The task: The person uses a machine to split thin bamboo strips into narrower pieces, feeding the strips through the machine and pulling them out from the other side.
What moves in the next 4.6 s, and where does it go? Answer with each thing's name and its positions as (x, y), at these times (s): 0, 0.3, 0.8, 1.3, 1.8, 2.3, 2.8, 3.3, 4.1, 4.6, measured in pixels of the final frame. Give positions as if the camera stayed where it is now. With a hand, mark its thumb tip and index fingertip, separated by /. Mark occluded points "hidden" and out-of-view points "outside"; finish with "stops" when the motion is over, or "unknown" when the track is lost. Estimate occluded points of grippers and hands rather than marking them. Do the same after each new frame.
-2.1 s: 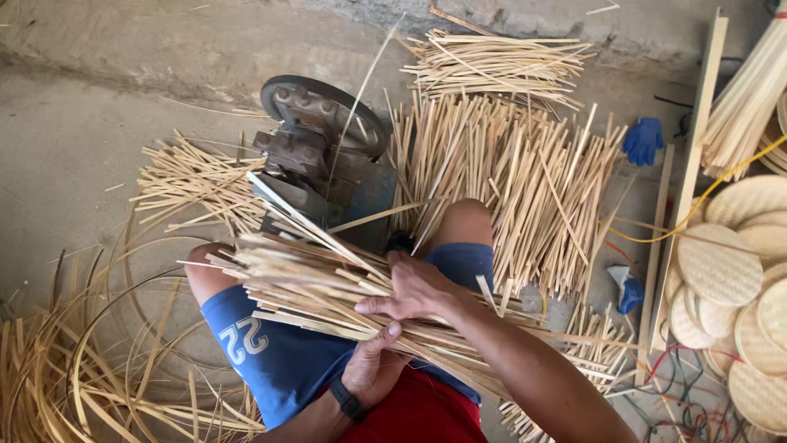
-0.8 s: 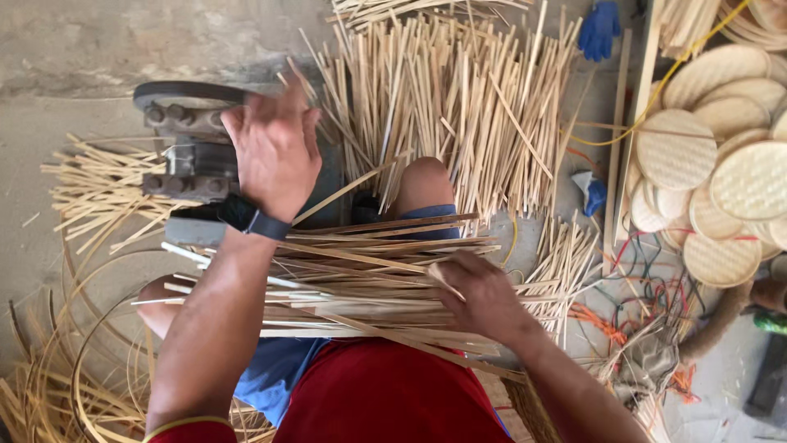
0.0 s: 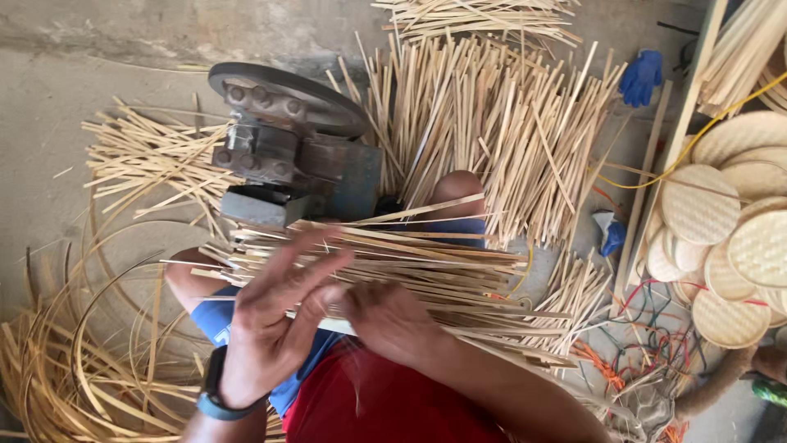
large bundle of unsplit bamboo strips: (393, 281) (390, 284) (370, 287) (379, 293) (385, 286) stops
single bamboo strip: hidden hidden hidden (471, 194) (458, 210) (470, 212) (456, 204) (133, 128) hidden hidden
single bamboo strip: hidden hidden hidden hidden hidden hidden hidden hidden (475, 211) (445, 199)
left hand: (325, 291)/(321, 259) (294, 315)/(195, 315) (387, 342)/(369, 272) (357, 274)/(344, 259) (337, 93)/(317, 44) outside outside (203, 133)/(203, 157) (123, 149)/(148, 144) (171, 140)/(189, 146)
right hand: (354, 310)/(354, 300) (268, 296)/(276, 275) (444, 323)/(446, 310) (511, 215)/(514, 211) (456, 216)/(461, 210) (455, 216)/(463, 211) (434, 204)/(438, 199) (401, 223)/(407, 214) (469, 210)/(470, 203) (438, 199)/(437, 193)

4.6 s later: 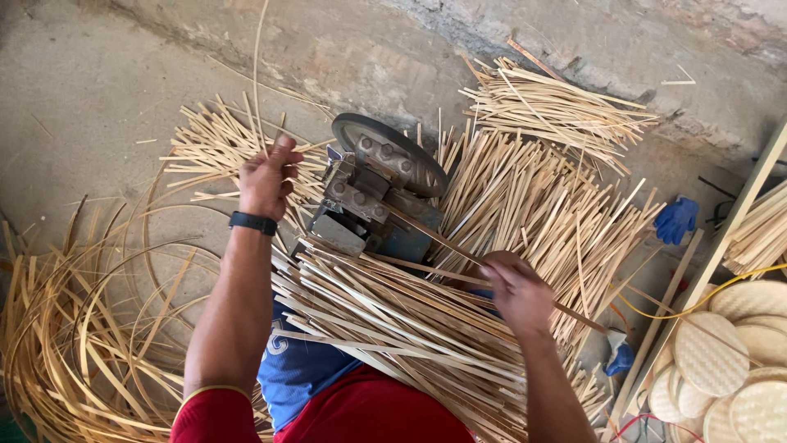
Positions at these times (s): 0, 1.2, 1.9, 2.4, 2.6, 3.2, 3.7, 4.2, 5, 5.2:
bunch of thin split bamboo strips: (259, 123) (247, 126) (240, 116) (263, 129) (268, 114) (202, 119) (260, 126) (261, 122) (247, 132) (289, 132)
single bamboo strip: hidden (448, 248) (206, 96) hidden hidden hidden hidden hidden hidden hidden
single bamboo strip: hidden hidden (512, 306) (409, 221) (317, 155) hidden hidden hidden hidden hidden
single bamboo strip: hidden hidden hidden hidden hidden (507, 285) (402, 218) hidden hidden hidden
single bamboo strip: hidden hidden hidden hidden hidden hidden hidden hidden (456, 246) (432, 233)
left hand: (284, 138)/(292, 147) (276, 125)/(279, 138) (258, 110)/(279, 122) (298, 132)/(299, 139) (305, 126)/(310, 138) (217, 112)/(248, 124) (298, 144)/(294, 154) (302, 148)/(299, 149) (283, 142)/(278, 152) (322, 146)/(317, 149)
right hand: (488, 267)/(489, 261) (485, 275)/(485, 271) (502, 307)/(501, 305) (479, 266)/(482, 269) (449, 285)/(451, 281) (515, 292)/(515, 285) (459, 257)/(464, 248) (469, 305)/(468, 299) (489, 269)/(492, 265) (469, 269)/(472, 264)

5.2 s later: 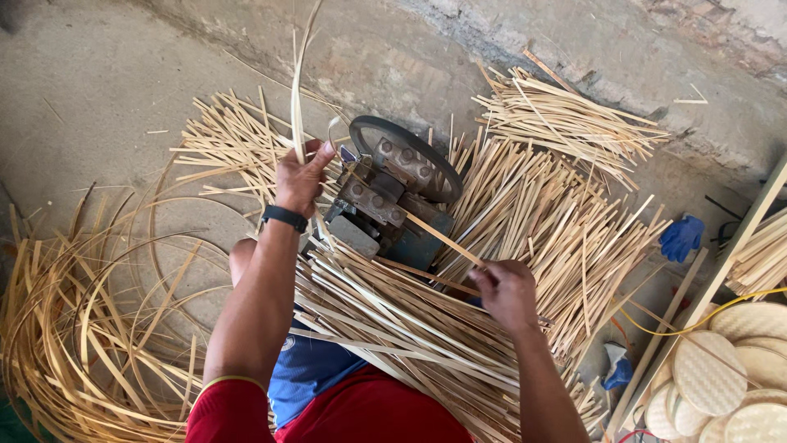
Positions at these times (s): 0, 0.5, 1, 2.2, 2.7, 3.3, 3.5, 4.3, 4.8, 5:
bunch of thin split bamboo strips: (298, 129) (303, 126) (236, 154) (253, 146) (275, 115) (268, 128) (285, 120) (180, 118) (236, 128) (243, 130)
single bamboo strip: hidden hidden hidden hidden (499, 306) (479, 257) (355, 176) hidden hidden hidden
single bamboo strip: hidden hidden hidden hidden hidden hidden hidden (492, 305) (500, 285) (507, 281)
left hand: (331, 145)/(325, 147) (318, 143)/(328, 149) (264, 158)/(263, 170) (278, 157)/(290, 170) (298, 121)/(308, 133) (309, 145)/(300, 150) (321, 142)/(321, 147) (207, 119)/(217, 135) (269, 138)/(276, 143) (279, 145)/(285, 151)
right hand: (472, 272)/(476, 268) (485, 304)/(484, 299) (530, 314)/(531, 308) (478, 263)/(482, 259) (476, 304)/(476, 298) (481, 260)/(484, 251) (466, 270)/(471, 260) (502, 313)/(502, 306) (500, 286)/(500, 284) (509, 284)/(510, 280)

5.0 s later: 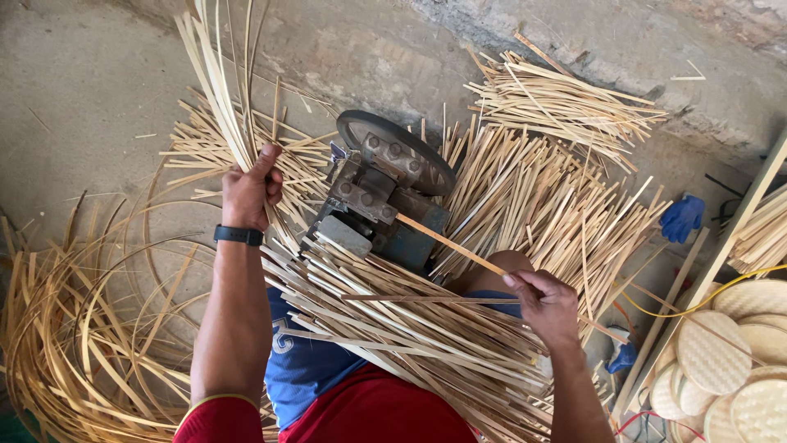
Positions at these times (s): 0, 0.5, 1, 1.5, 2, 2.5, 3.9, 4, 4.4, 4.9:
bunch of thin split bamboo strips: (234, 133) (430, 197) (145, 188) (211, 151) (284, 128) (219, 120) (193, 115) (197, 115) (235, 127) (230, 140)
single bamboo strip: (510, 276) (514, 201) hidden hidden hidden hidden hidden hidden hidden hidden
single bamboo strip: hidden hidden (470, 296) (506, 257) (249, 95) hidden hidden hidden hidden hidden
single bamboo strip: hidden hidden hidden hidden hidden hidden (488, 288) (489, 289) (502, 270) (556, 205)
left hand: (271, 146)/(278, 152) (420, 265)/(433, 249) (173, 177)/(187, 172) (262, 163)/(265, 162) (318, 136)/(304, 149) (268, 130)/(261, 130) (226, 115)/(236, 124) (229, 118)/(235, 126) (269, 136)/(272, 147) (275, 166)/(287, 188)
right hand: (513, 279)/(513, 274) (488, 236)/(493, 220) (478, 300)/(474, 297) (492, 250)/(488, 247) (465, 277)/(467, 264) (492, 299)/(487, 294) (492, 296)/(491, 287) (488, 294)/(489, 285) (498, 270)/(498, 266) (527, 259)/(528, 246)

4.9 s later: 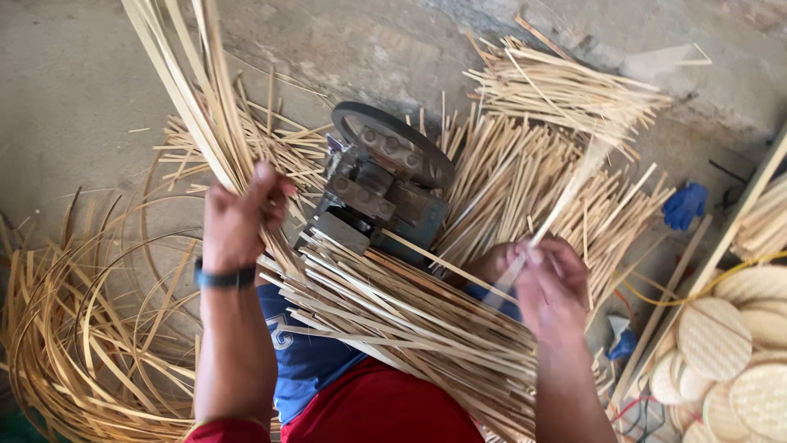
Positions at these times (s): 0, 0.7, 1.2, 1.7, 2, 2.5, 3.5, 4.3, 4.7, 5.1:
bunch of thin split bamboo strips: (221, 141) (115, 152) (235, 139) (256, 119) (186, 121) (194, 131) (189, 112) (280, 112) (181, 110) (153, 122)
single bamboo strip: hidden (478, 270) (425, 221) (239, 105) hidden hidden hidden hidden hidden hidden
single bamboo strip: hidden hidden hidden hidden hidden hidden (483, 285) (270, 113) hidden hidden
left hand: (269, 168)/(282, 189) (176, 169)/(196, 165) (287, 162)/(282, 161) (287, 128)/(297, 138) (213, 117)/(230, 128) (237, 139)/(242, 153) (210, 105)/(232, 111) (311, 130)/(316, 136) (207, 103)/(226, 108) (194, 119)/(200, 124)
right hand: (529, 262)/(530, 249) (482, 278)/(478, 271) (454, 238)/(451, 235) (462, 290)/(458, 286) (470, 296)/(468, 289) (539, 279)/(540, 282) (495, 291)/(492, 287) (452, 289)/(452, 287) (464, 302)/(461, 286) (514, 294)/(508, 289)

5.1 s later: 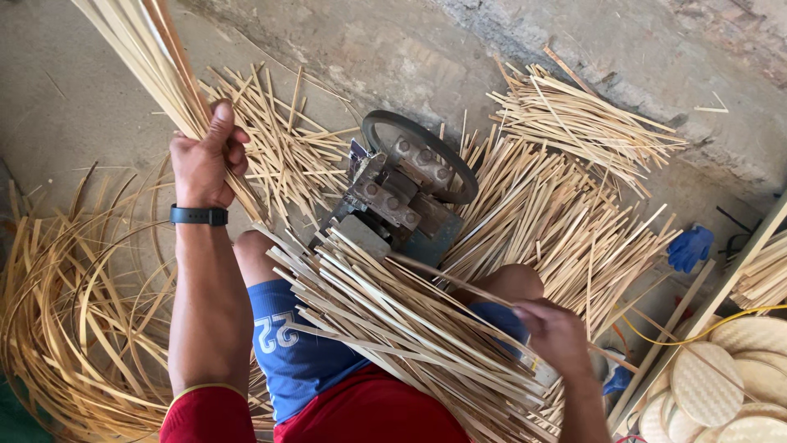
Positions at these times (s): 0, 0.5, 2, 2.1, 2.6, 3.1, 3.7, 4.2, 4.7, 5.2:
bunch of thin split bamboo strips: (184, 105) (288, 117) (284, 117) (294, 117) (226, 91) (276, 103) (141, 61) (439, 167) (217, 116) (300, 116)
single bamboo strip: (514, 308) (481, 260) hidden hidden hidden hidden hidden hidden hidden hidden
single bamboo strip: hidden hidden (451, 242) (421, 220) hidden hidden hidden hidden hidden hidden
single bamboo strip: hidden hidden hidden hidden (491, 298) (467, 251) (260, 111) hidden hidden hidden
single bamboo strip: hidden hidden hidden hidden hidden hidden hidden (434, 165) (555, 312) (443, 240)
left hand: (225, 106)/(230, 111) (328, 144)/(321, 142) (328, 142)/(317, 139) (333, 142)/(327, 146) (262, 96)/(267, 104) (322, 131)/(312, 130) (167, 27)/(184, 47) (447, 234)/(455, 225) (272, 132)/(266, 126) (338, 142)/(333, 141)
right hand: (518, 312)/(513, 307) (497, 273)/(495, 270) (497, 272)/(496, 272) (485, 270)/(489, 270) (500, 304)/(497, 297) (483, 266)/(485, 261) (467, 280)/(472, 275) (478, 265)/(473, 256) (557, 313)/(561, 314) (491, 273)/(493, 272)

